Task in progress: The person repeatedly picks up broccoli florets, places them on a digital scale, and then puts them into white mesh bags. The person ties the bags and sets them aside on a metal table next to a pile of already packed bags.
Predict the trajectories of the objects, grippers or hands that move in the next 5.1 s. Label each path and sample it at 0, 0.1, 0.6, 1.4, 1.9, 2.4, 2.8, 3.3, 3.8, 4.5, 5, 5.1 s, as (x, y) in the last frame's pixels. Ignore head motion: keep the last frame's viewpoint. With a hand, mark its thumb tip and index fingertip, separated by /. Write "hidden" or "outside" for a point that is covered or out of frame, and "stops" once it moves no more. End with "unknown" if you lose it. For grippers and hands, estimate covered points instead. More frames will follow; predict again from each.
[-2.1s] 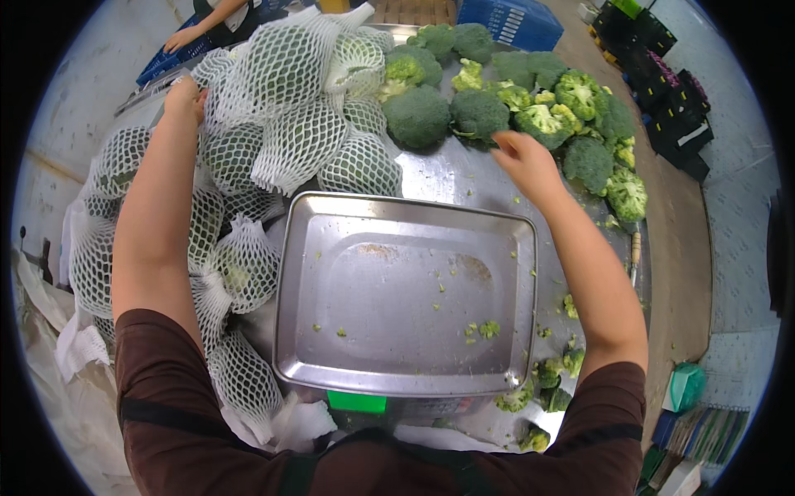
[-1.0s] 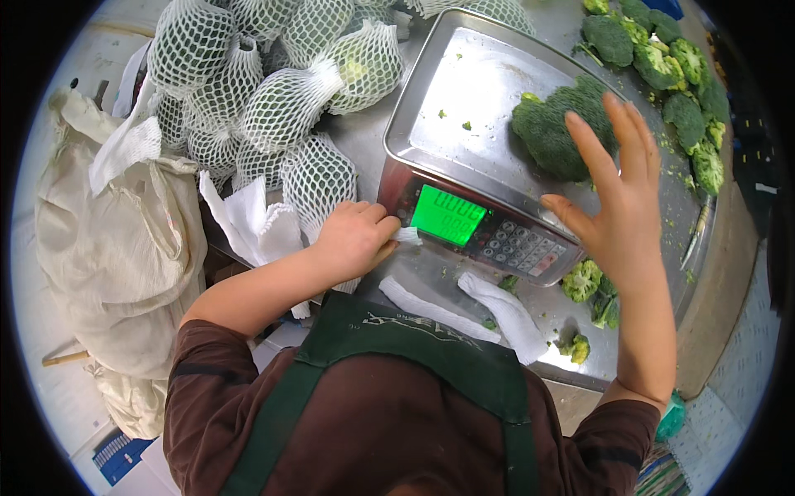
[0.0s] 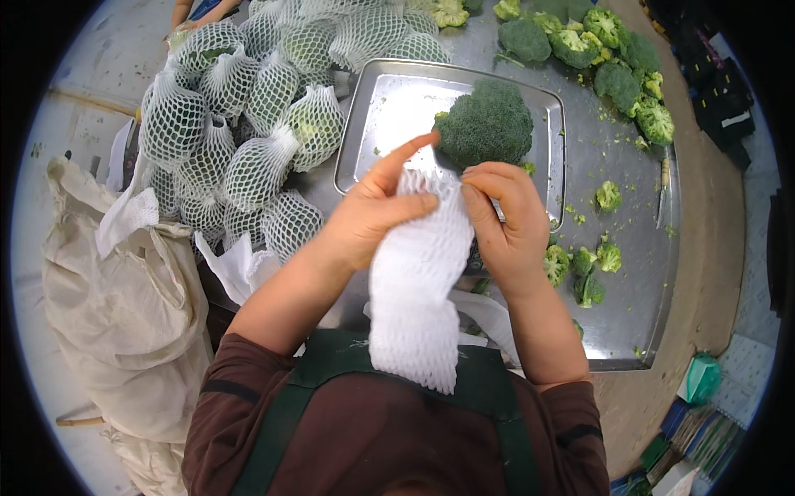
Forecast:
broccoli head: (484, 126) (484, 126) (484, 126) (455, 101) (443, 157) (376, 66) outside hidden hidden hidden hidden hidden
broccoli head: (524, 41) (524, 41) (524, 41) (524, 41) (524, 41) (524, 41) (524, 41) (526, 37) (479, 128) stops
white foam net sleeve: (419, 279) (428, 288) (482, 341) (464, 106) (448, 186) (388, 87) outside hidden hidden hidden hidden hidden
white foam net sleeve: (248, 270) (248, 270) (248, 270) (248, 270) (248, 270) (248, 270) (248, 270) (248, 270) (253, 278) (360, 324) (413, 322) (484, 321)
left hand: (434, 200)/(437, 144) (446, 212)/(454, 182) (435, 316)/(466, 297) (470, 76)/(506, 80) (415, 111)/(465, 103) (328, 74)/(360, 44) outside (257, 2)/outside (270, 283)/(236, 254) (405, 199)/(411, 110) (423, 197)/(450, 225) (443, 289)/(463, 295)
right hand: (467, 192)/(472, 179) (481, 190)/(483, 182) (515, 262)/(505, 226) (528, 60)/(513, 42) (570, 125)/(548, 99) (449, 168)/(460, 98) (550, 73)/(551, 59) (536, 43)/(536, 14) (501, 168)/(478, 117) (440, 201)/(434, 159) (468, 269)/(462, 251) (514, 255)/(509, 230)

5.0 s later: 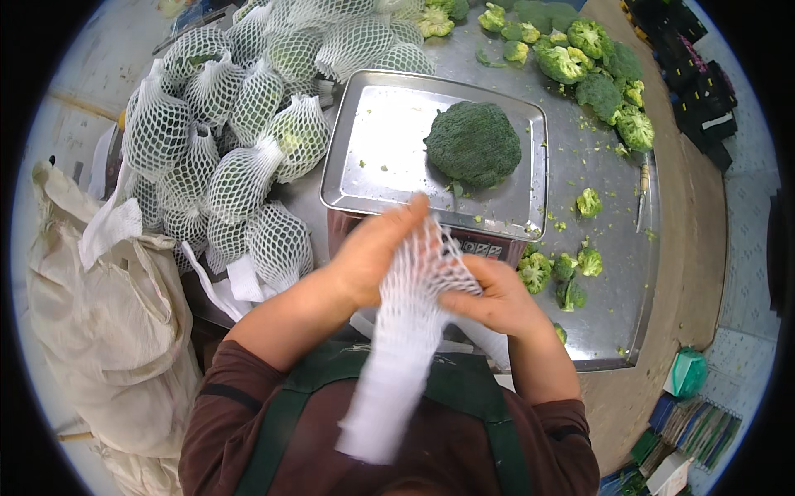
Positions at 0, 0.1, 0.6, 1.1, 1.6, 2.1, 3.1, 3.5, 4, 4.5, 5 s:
broccoli head: (473, 145) (473, 145) (487, 119) (480, 201) outside hidden hidden hidden hidden hidden hidden
broccoli head: (562, 63) (562, 63) (562, 63) (562, 63) (562, 63) (554, 64) (476, 142) (476, 142) (476, 142) (476, 142) (482, 122)
white foam net sleeve: (404, 335) (474, 331) (472, 142) (484, 211) outside hidden hidden hidden hidden hidden hidden
white foam net sleeve: (246, 280) (246, 280) (246, 280) (246, 280) (246, 280) (246, 280) (310, 292) (436, 259) (443, 291) (503, 321) (480, 129)
left hand: (411, 211)/(437, 238) (432, 301)/(451, 306) (445, 99)/(445, 89) (433, 153)/(478, 156) outside outside (296, 285)/(281, 277) (421, 291)/(429, 216) (474, 249)/(485, 218) (447, 300)/(472, 288) (435, 88)/(443, 103)
right hand: (455, 280)/(449, 264) (501, 266)/(495, 243) (516, 163)/(526, 131) (611, 125)/(571, 107) (559, 105)/(560, 102) (558, 72)/(542, 53) (434, 312)/(465, 197) (450, 275)/(473, 200) (494, 224)/(506, 210) (531, 255)/(527, 223) (535, 137)/(525, 129)

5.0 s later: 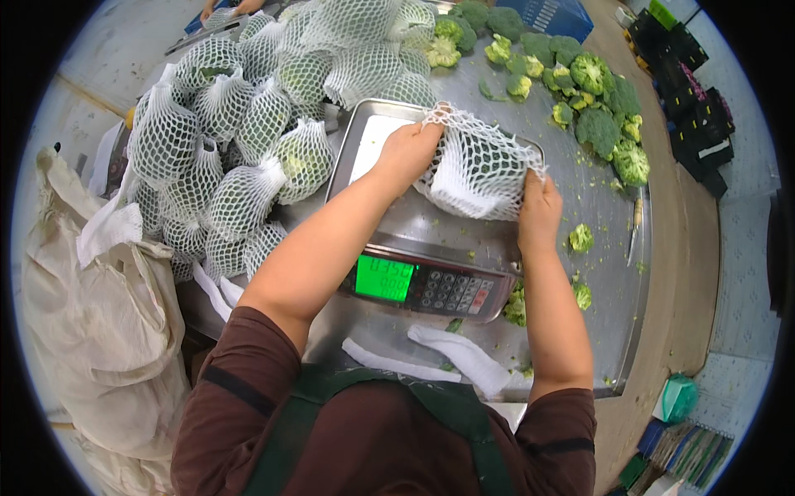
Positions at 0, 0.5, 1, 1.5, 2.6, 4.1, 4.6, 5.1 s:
broccoli head: (482, 161) (471, 267) (298, 18) (269, 21) hidden hidden hidden hidden
broccoli head: (598, 131) (598, 131) (598, 131) (593, 128) (453, 179) (453, 179) (462, 174) (459, 235)
white foam net sleeve: (479, 167) (476, 285) (302, 18) (271, 18) hidden hidden hidden hidden
white foam net sleeve: (211, 293) (211, 293) hidden hidden (228, 307) (401, 319) (448, 215) (466, 228)
left hand: (439, 125)/(446, 139) (444, 226)/(470, 210) (233, 6)/outside (253, 15)/(243, 27) (234, 293)/(216, 289) (408, 221)/(432, 238) (419, 166)/(421, 131) (437, 176)/(482, 188)
right hand: (532, 177)/(523, 168) (570, 210)/(546, 213) (526, 162)/(524, 155) (592, 150)/(603, 117) (499, 272)/(514, 233) (446, 299)/(440, 275) (492, 240)/(502, 206) (610, 187)/(556, 155)

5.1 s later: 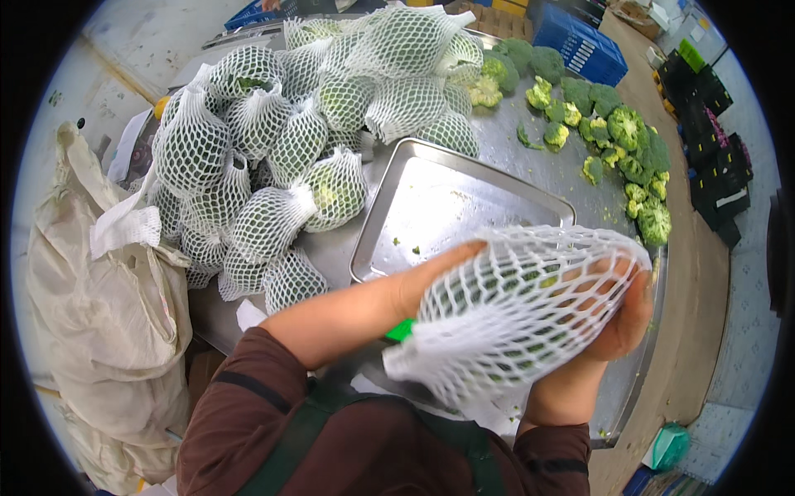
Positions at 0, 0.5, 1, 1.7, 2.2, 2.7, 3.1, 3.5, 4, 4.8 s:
broccoli head: (497, 310) (329, 15) (305, 26) hidden hidden hidden hidden hidden hidden hidden
broccoli head: (653, 223) (653, 223) (653, 224) (501, 251) (501, 253) (501, 253) (501, 253) (501, 253) (505, 248) (476, 304)
white foam net sleeve: (509, 312) (334, 14) (308, 23) hidden hidden hidden hidden hidden hidden hidden
white foam net sleeve: (467, 396) (467, 396) (467, 396) (467, 396) (457, 362) (472, 374) (461, 362) (477, 400) (496, 244) (461, 309)
left hand: (479, 239)/(520, 255) (283, 8)/(299, 9) (294, 34)/(284, 46) (259, 256)/(270, 247) (420, 384)/(440, 336) (477, 335)/(478, 330) (485, 307)/(487, 306) (439, 410)/(481, 380) (487, 212)/(489, 199) (453, 239)/(488, 244)
right hand: (645, 284)/(603, 246) (571, 198)/(567, 199) (658, 233)/(651, 239) (520, 310)/(501, 286) (469, 374)/(475, 346) (505, 329)/(522, 302) (494, 343)/(504, 307) (519, 369)/(511, 332) (537, 296)/(542, 269) (558, 384)/(589, 296)

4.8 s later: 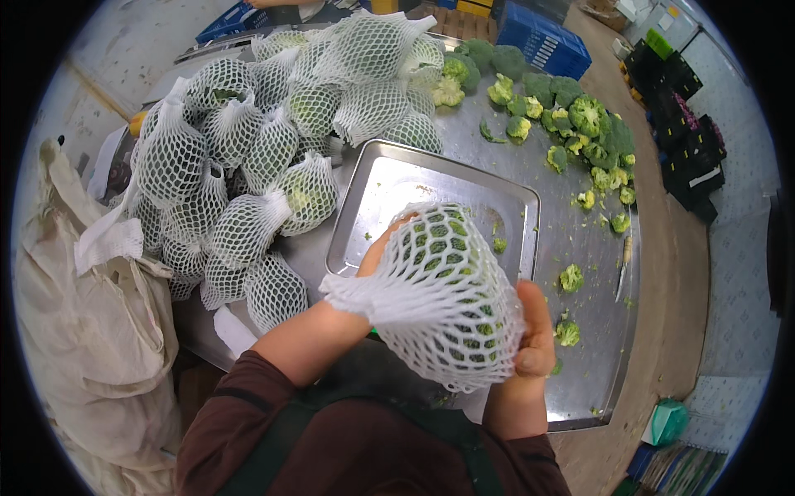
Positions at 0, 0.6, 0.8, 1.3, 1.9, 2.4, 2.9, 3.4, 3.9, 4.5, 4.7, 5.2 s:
broccoli head: (445, 285) (313, 141) (291, 183) (286, 194) (445, 186) (467, 240) (489, 254) (494, 248) (492, 229) (508, 224) (479, 176) (421, 98)
white foam net sleeve: (435, 298) (315, 136) (302, 182) (309, 208) (455, 172) (464, 224) (483, 232) (487, 210) (495, 203) (505, 211) (472, 172) (414, 92)
left hand: (419, 228)/(452, 229) (353, 177)/(374, 173) (328, 153)/(335, 158) (318, 196)/(332, 200) (381, 230)/(384, 192) (447, 300)/(437, 241) (462, 282)/(478, 225) (475, 289)/(495, 215) (466, 247)/(484, 194) (485, 248)/(468, 191) (463, 197)/(452, 171) (377, 116)/(350, 97)
right hand: (534, 352)/(553, 266) (518, 294)/(512, 225) (439, 226)/(438, 190) (288, 175)/(300, 139) (418, 250)/(431, 250) (469, 271)/(483, 247) (508, 285)/(514, 257) (524, 270)/(534, 247) (531, 241)/(545, 205) (514, 276)/(517, 259) (471, 318)/(471, 300) (415, 254)/(421, 241)

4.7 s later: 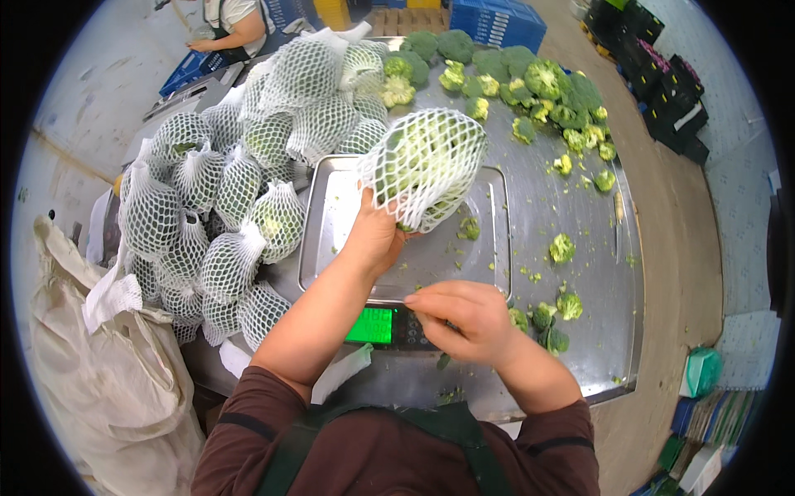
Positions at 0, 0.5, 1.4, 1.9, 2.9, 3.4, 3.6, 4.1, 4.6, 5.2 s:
broccoli head: (425, 167) (348, 107) (229, 79) hidden hidden hidden hidden hidden hidden hidden
broccoli head: (545, 79) (545, 79) (540, 79) (515, 178) (527, 236) stops
broccoli head: (580, 93) (580, 93) (580, 93) (580, 93) (568, 192) (420, 220) (421, 227) (421, 227) (421, 227) (422, 206)
white foam net sleeve: (425, 165) (341, 103) (229, 76) hidden hidden hidden hidden hidden hidden hidden
white foam net sleeve: (340, 372) (340, 372) (340, 372) (340, 372) (340, 372) (340, 372) (329, 380) (404, 420) (451, 388) (411, 219)
left hand: (410, 193)/(398, 170) (311, 137)/(283, 125) (219, 115)/(220, 92) (243, 143)/(229, 119) (231, 254)/(216, 242) (275, 352)/(273, 343) (355, 383)/(345, 367) (424, 380)/(427, 331) (414, 345)/(434, 356) (373, 191)/(378, 185)
right hand: (433, 313)/(424, 295) (360, 260)/(359, 247) (534, 72)/(553, 46) (542, 168)/(541, 146) (568, 221)/(594, 189) (447, 234)/(466, 186) (452, 263)/(469, 219) (443, 363)/(441, 354) (466, 362)/(457, 333) (470, 227)/(470, 189)

